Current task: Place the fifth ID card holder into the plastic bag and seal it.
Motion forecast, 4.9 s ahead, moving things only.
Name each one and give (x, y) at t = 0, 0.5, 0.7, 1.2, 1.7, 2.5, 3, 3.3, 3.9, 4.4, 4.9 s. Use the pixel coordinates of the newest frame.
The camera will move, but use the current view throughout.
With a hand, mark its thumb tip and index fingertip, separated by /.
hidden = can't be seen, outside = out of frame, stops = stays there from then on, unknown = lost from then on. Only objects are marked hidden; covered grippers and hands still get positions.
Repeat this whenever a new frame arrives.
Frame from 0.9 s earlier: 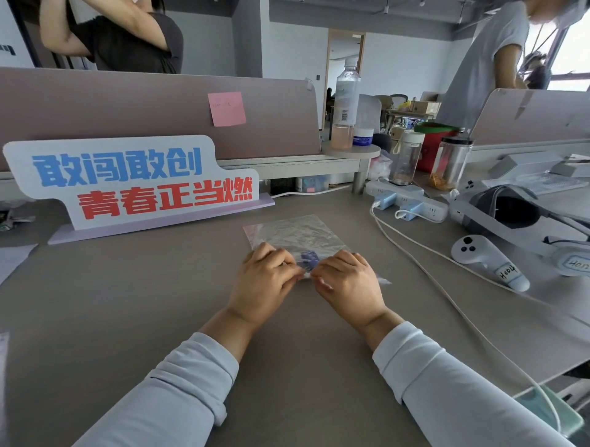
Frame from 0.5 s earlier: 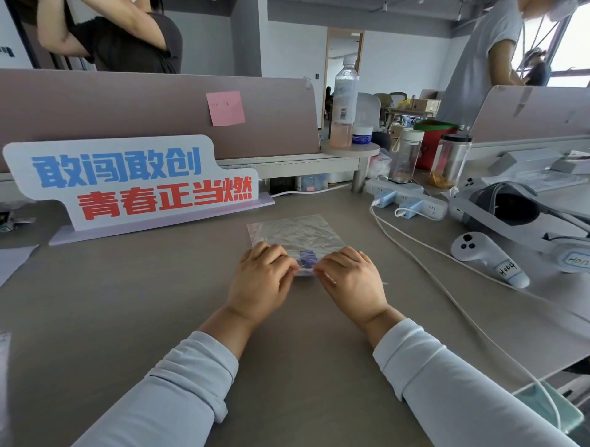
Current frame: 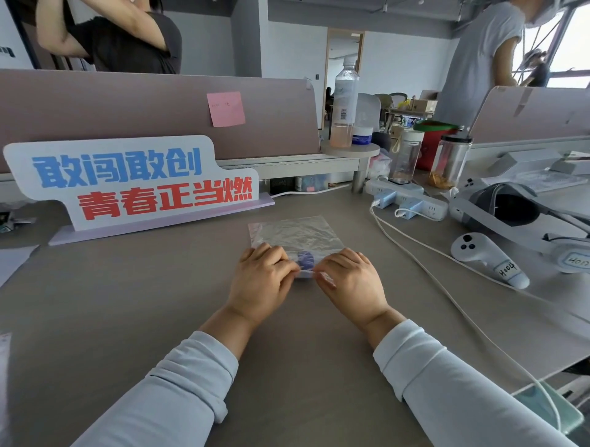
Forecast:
clear zip bag with blue ID card holder: (301, 249) (299, 250) (298, 250) (297, 250) (298, 252) (296, 253) (293, 253) (291, 252) (296, 264) (290, 294) (305, 292)
left hand: (295, 268)/(292, 273) (297, 269)/(294, 273) (292, 266)/(287, 272) (292, 268)/(289, 274) (295, 268)/(289, 275) (279, 266)/(277, 272) (262, 275)/(260, 266) (249, 273)/(250, 266) (227, 222)/(233, 227) (219, 244)/(223, 260) (259, 296)/(258, 267)
right hand: (317, 267)/(318, 273) (317, 268)/(319, 276) (319, 267)/(322, 275) (317, 268)/(319, 276) (321, 268)/(321, 273) (332, 265)/(332, 275) (344, 273)/(342, 277) (344, 269)/(344, 272) (366, 219)/(361, 221) (336, 300)/(334, 300) (358, 273)/(356, 277)

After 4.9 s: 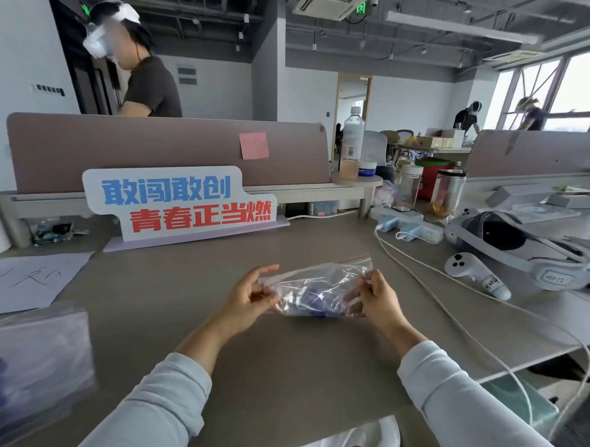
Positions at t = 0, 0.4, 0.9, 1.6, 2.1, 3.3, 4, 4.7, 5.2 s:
clear zip bag with blue ID card holder: (317, 290) (310, 299) (301, 305) (166, 307) outside outside outside (7, 268) outside
stack of bagged blue ID card holders: (41, 371) (41, 371) (41, 371) (41, 371) (41, 371) (20, 388) (16, 297) (16, 287) outside
left hand: (282, 289)/(281, 267) (272, 286)/(262, 290) (270, 287)/(260, 271) (125, 297)/(85, 279) outside outside outside outside outside
right hand: (361, 278)/(359, 282) (349, 290)/(358, 279) (323, 289)/(340, 289) (201, 280)/(213, 253) (34, 341)/(67, 300) (11, 355)/(7, 370) (39, 256)/(46, 254) (47, 253)/(58, 257) (22, 237)/(30, 222)

